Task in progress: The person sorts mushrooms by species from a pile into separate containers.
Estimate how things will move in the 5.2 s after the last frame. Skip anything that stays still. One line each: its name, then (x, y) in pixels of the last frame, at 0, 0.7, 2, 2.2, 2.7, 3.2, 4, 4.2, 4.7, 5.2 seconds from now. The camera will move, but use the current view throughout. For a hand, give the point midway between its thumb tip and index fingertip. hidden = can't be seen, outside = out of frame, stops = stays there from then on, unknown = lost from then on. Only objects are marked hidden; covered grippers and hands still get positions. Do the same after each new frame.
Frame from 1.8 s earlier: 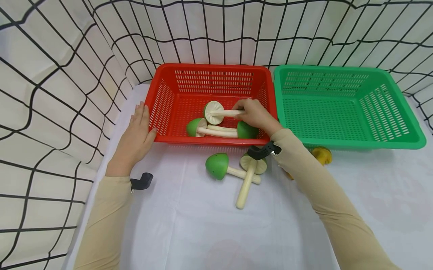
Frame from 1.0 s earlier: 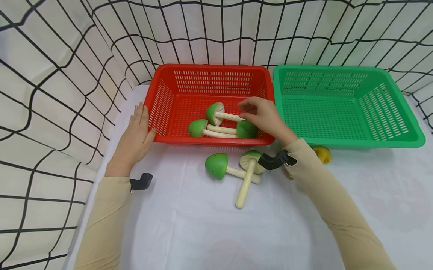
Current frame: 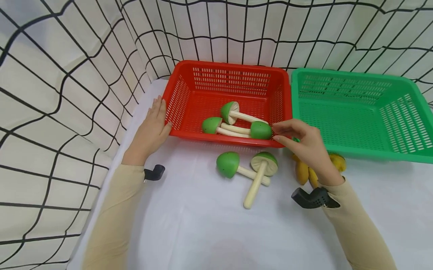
green-capped mushroom with white stem: (260, 173) (260, 173) (260, 173) (260, 173) (261, 174) (262, 174) (267, 177) stops
right hand: (264, 133) (272, 155) (266, 162) (265, 162) (264, 162) (264, 161) (266, 160) stops

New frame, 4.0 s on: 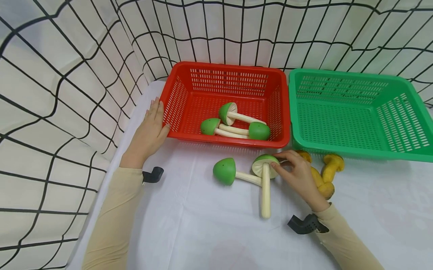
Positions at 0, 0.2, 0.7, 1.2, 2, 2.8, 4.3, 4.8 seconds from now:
green-capped mushroom with white stem: (266, 178) (267, 178) (267, 177) (266, 176) (266, 158) (264, 141) (255, 108) (250, 103)
right hand: (265, 160) (265, 160) (265, 159) (264, 158) (265, 141) (266, 123) (258, 90) (254, 86)

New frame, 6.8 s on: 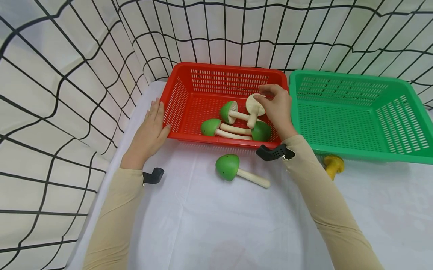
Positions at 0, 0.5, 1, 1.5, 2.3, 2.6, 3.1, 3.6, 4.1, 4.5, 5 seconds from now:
right hand: (248, 91) (246, 97) (249, 106) (253, 118) (263, 143) (265, 150) (265, 161) (260, 175) (255, 178) (252, 180) (250, 179)

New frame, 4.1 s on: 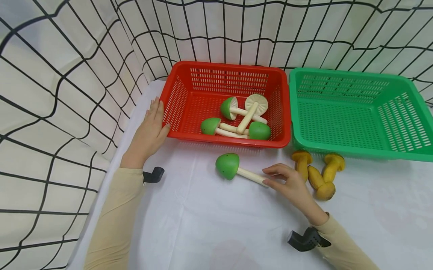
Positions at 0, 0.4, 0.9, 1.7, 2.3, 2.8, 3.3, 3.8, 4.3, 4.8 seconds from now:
green-capped mushroom with white stem: (238, 171) (238, 171) (238, 171) (238, 169) (234, 167) (232, 166) (231, 167) (231, 166) (225, 161) (223, 154)
right hand: (255, 177) (252, 179) (250, 178) (250, 179) (250, 177) (251, 176) (252, 176) (252, 175) (249, 170) (248, 163)

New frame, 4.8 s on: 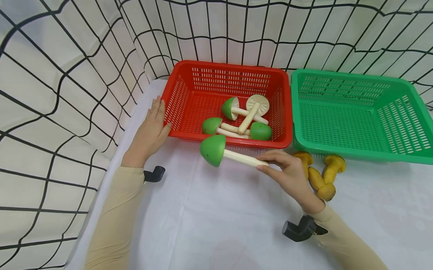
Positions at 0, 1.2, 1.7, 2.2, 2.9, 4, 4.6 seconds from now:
green-capped mushroom with white stem: (225, 154) (219, 135) (215, 127) (210, 119) (200, 124) stops
right hand: (249, 164) (242, 145) (238, 135) (232, 124) (218, 126) (263, 127) (349, 127)

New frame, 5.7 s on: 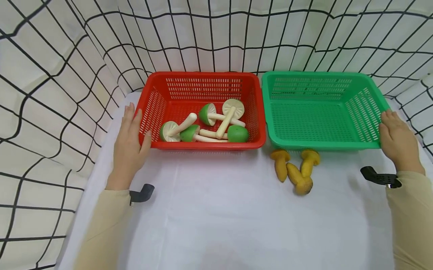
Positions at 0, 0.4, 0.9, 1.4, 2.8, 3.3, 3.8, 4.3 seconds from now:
left hand: (139, 121) (198, 145) (251, 174) (268, 168) (272, 166) stops

